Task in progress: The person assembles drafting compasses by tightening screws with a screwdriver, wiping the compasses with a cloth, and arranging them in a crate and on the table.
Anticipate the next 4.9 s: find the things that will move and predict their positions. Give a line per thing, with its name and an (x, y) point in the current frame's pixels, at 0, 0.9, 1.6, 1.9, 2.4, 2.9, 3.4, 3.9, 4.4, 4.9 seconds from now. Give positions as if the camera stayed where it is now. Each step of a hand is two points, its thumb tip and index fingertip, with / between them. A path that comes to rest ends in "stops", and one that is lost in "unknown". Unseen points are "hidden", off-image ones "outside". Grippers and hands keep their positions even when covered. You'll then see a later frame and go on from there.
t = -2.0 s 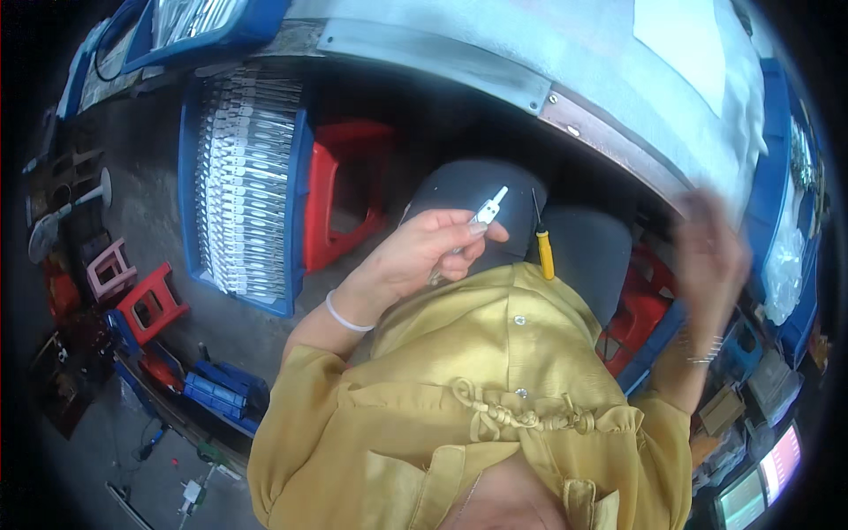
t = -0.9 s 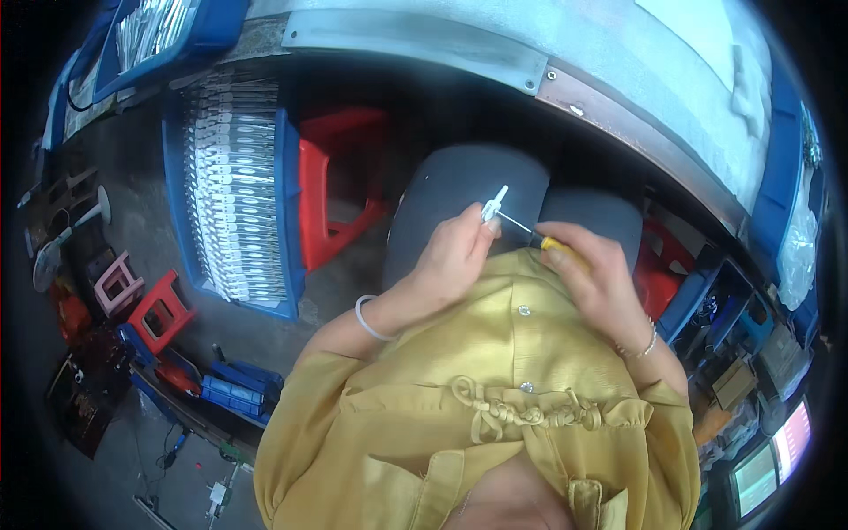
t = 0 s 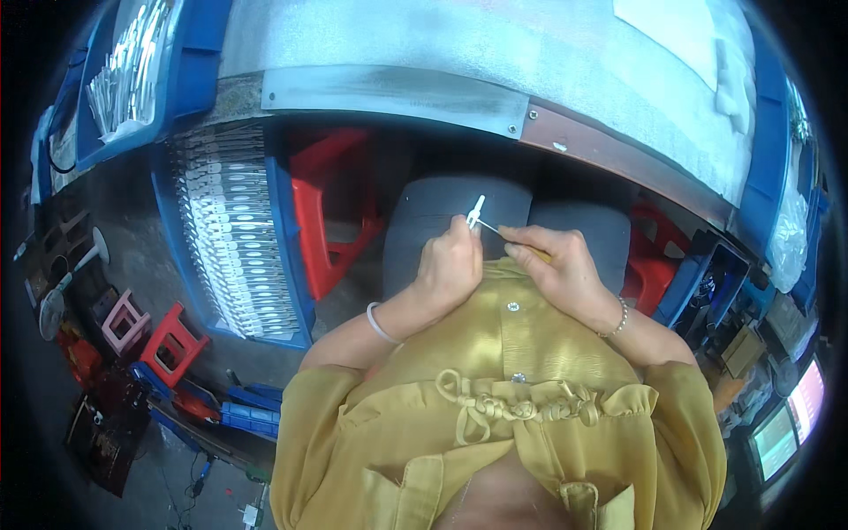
silver drafting compass with white head: (472, 221) (472, 224) (473, 225) (470, 222) (467, 222) (472, 244) (537, 313) (541, 302) (487, 294) (390, 331)
yellow-handled screwdriver: (519, 245) (528, 250) (518, 238) (523, 236) (512, 236) (543, 227) (538, 210) stops
left hand: (475, 230)/(466, 234) (480, 231)/(480, 246) (481, 230)/(481, 245) (476, 229)/(472, 236) (474, 228)/(472, 236) (465, 225)/(491, 257) (542, 276)/(567, 326) (543, 266)/(571, 318) (493, 241)/(527, 240) (395, 281)/(429, 252)
right hand: (514, 252)/(505, 230) (543, 269)/(529, 244) (537, 263)/(528, 243) (530, 235)/(516, 231) (517, 250)/(510, 230) (551, 251)/(543, 227) (652, 198)/(637, 224) (651, 180)/(636, 209) (519, 297)/(516, 273) (409, 320)/(393, 316)

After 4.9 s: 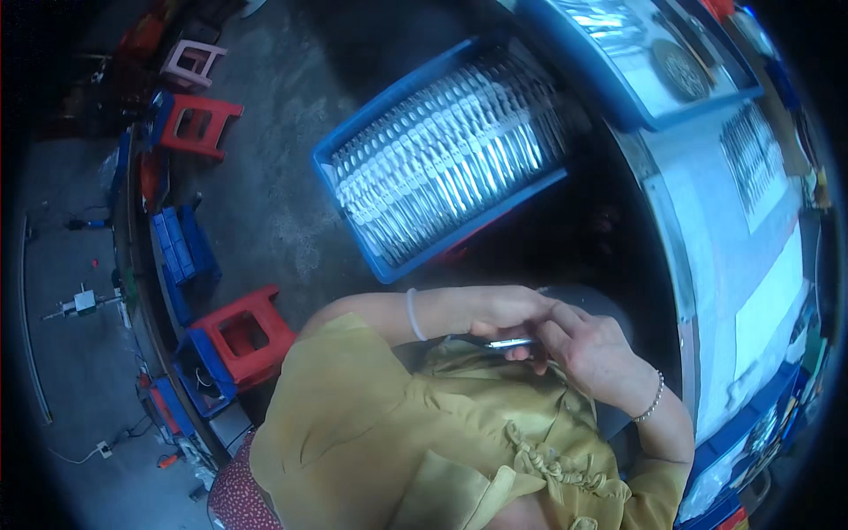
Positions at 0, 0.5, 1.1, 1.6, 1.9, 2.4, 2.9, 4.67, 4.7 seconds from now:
silver drafting compass with white head: (514, 343) (476, 116) (457, 112) hidden hidden hidden hidden hidden hidden
silver drafting compass with white head: hidden hidden hidden hidden hidden hidden (780, 156) (589, 339) (589, 339)
yellow-handled screwdriver: (611, 362) (611, 362) (607, 362) (603, 363) (598, 354) (584, 347) (586, 344) (600, 374) (600, 374)
left hand: (562, 320)/(583, 326) (457, 220)/(455, 197) (467, 224)/(468, 206) (525, 291)/(530, 262) (631, 324)/(649, 305) (754, 138)/(761, 145) (774, 153)/(788, 161) (592, 348)/(589, 358) (592, 348)/(588, 358)
right hand: (553, 350)/(552, 339) (475, 107)/(474, 101) (455, 96)/(454, 91) (613, 351)/(625, 344) (592, 356)/(610, 353) (585, 351)/(591, 353) (586, 349)/(597, 345) (603, 396)/(616, 378) (603, 396)/(616, 378)

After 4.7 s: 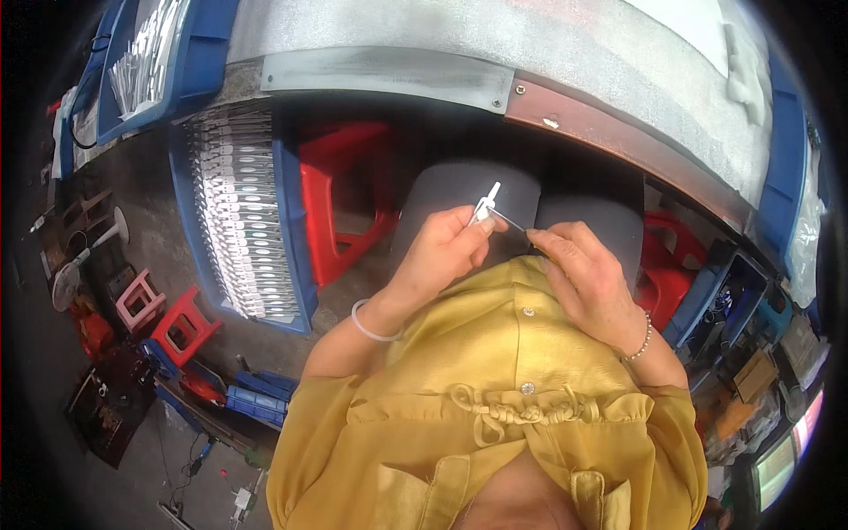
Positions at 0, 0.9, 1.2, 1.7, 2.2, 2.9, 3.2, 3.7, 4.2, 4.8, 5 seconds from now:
silver drafting compass with white head: (480, 215) (484, 208) (486, 200) (478, 204) (480, 201) (479, 194) (483, 200) (484, 200) (488, 200) (483, 198) (482, 196)
yellow-handled screwdriver: (533, 236) (514, 219) (535, 223) (536, 232) (524, 223) (533, 220) (539, 238) (533, 229) (526, 229) (538, 222) (538, 226)
left hand: (491, 221)/(505, 230) (490, 217)/(480, 219) (490, 213)/(480, 214) (488, 210)/(493, 224) (488, 213)/(482, 220) (483, 204)/(477, 207) (487, 206)/(489, 218) (491, 207)/(491, 221) (489, 207)/(485, 208) (486, 206)/(480, 209) (489, 206)/(489, 215)
right hand: (550, 263)/(538, 237) (544, 255)/(522, 221) (529, 235)/(517, 221) (555, 260)/(541, 228) (532, 242)/(527, 224) (522, 227)/(510, 202) (544, 260)/(534, 227) (551, 261)/(536, 228) (539, 241)/(529, 195) (527, 237)/(515, 218) (552, 254)/(540, 223)

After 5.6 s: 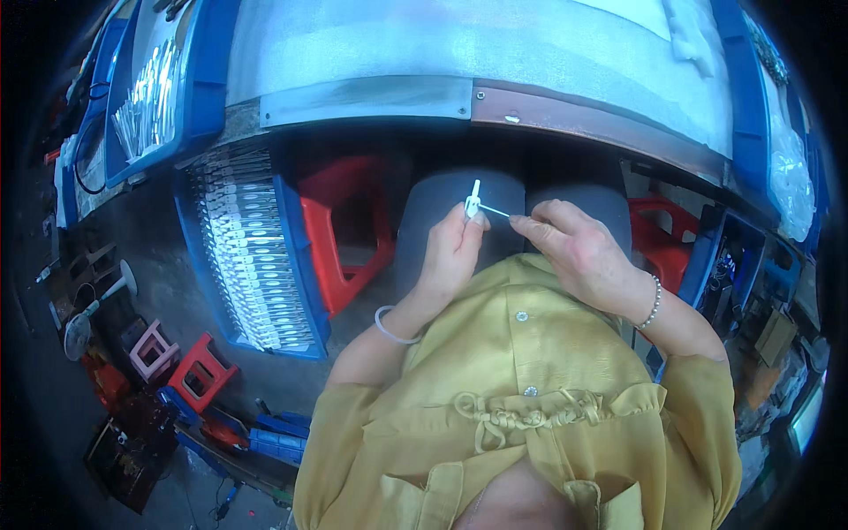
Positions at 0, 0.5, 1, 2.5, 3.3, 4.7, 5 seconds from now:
silver drafting compass with white head: (470, 209) (473, 211) (473, 209) (482, 220) (473, 243) (475, 236) (470, 245)
yellow-handled screwdriver: (518, 220) (515, 220) (519, 221) (533, 229) stops
left hand: (479, 215)/(482, 227) (479, 212)/(481, 218) (482, 217)/(476, 225) (477, 235)/(480, 222) (464, 260)/(468, 246) (468, 239)/(475, 229) (461, 254)/(466, 242)
right hand: (545, 252)/(522, 221) (534, 243)/(524, 223) (531, 245)/(507, 214) (469, 260)/(487, 277) (462, 283)/(483, 301) (464, 257)/(469, 275) (458, 271)/(461, 287)

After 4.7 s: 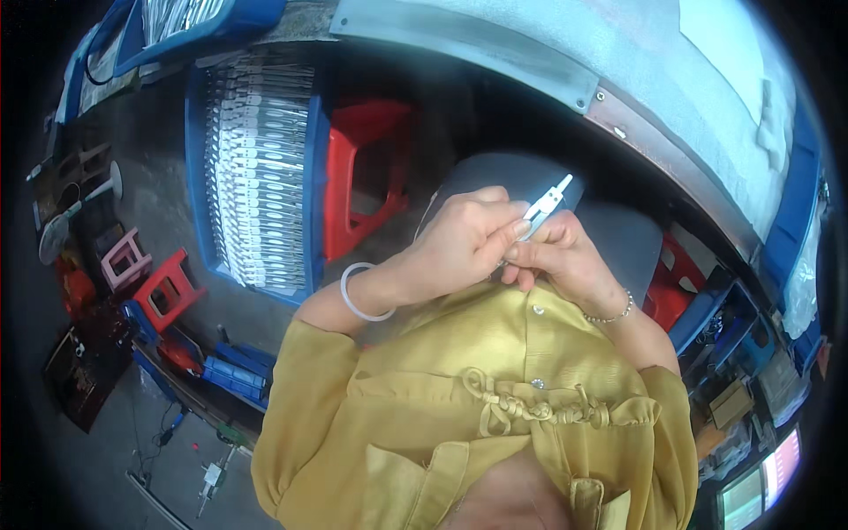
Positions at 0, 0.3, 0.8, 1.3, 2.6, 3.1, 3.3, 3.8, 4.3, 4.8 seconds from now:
silver drafting compass with white head: (526, 228) (520, 235) (502, 245) (492, 217) (517, 209) (514, 204) (510, 198) stops
yellow-handled screwdriver: (580, 239) (580, 239) (580, 239) (578, 232) (554, 236) (544, 225) (557, 230) (563, 233) (553, 226) (542, 217)
left hand: (519, 228)/(526, 220) (509, 242)/(516, 231) (515, 237)/(540, 225) (474, 223)/(505, 230) (520, 221)/(516, 225) (518, 214)/(509, 214) (515, 209)/(503, 209) (522, 213)/(526, 227) (512, 207)/(508, 212) (516, 209)/(507, 211)
right hand: (510, 246)/(508, 265) (500, 259)/(496, 275) (493, 261)/(479, 268) (568, 233)/(582, 209) (566, 262)/(562, 237) (565, 260)/(551, 222) (552, 241)/(545, 216) (581, 265)/(571, 231) (558, 244)/(554, 222) (555, 241)/(543, 208)

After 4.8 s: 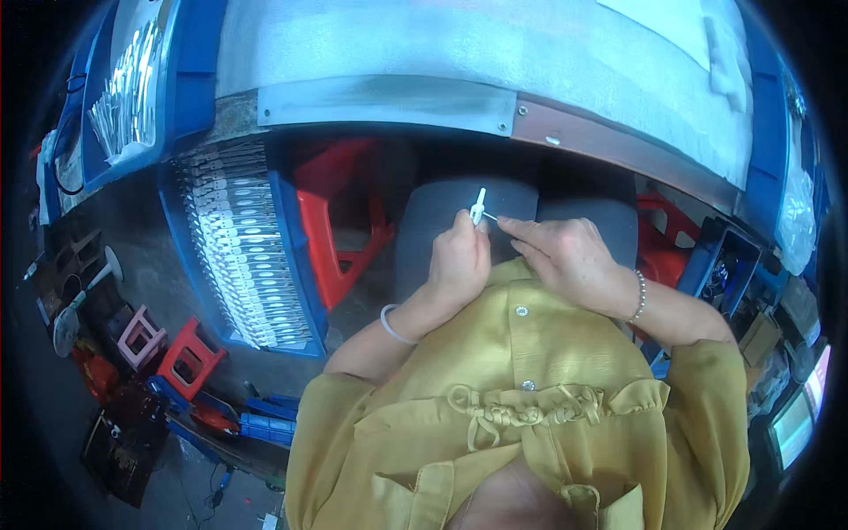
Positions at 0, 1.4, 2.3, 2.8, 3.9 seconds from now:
silver drafting compass with white head: (476, 216) (511, 231) (488, 266) (482, 304) (463, 318)
yellow-handled screwdriver: (510, 227) (535, 256) stops
small white wiping cloth: (726, 66) (576, 236) (543, 238) (540, 240) (482, 277)
left hand: (484, 225)/(476, 230) (514, 242)/(518, 225) (478, 285)/(473, 266) (482, 284)/(499, 308) (468, 294)/(492, 314)
right hand: (526, 249)/(507, 221) (606, 259)/(628, 212) (541, 259)/(561, 211) (548, 257)/(550, 216) (514, 302)/(489, 272)

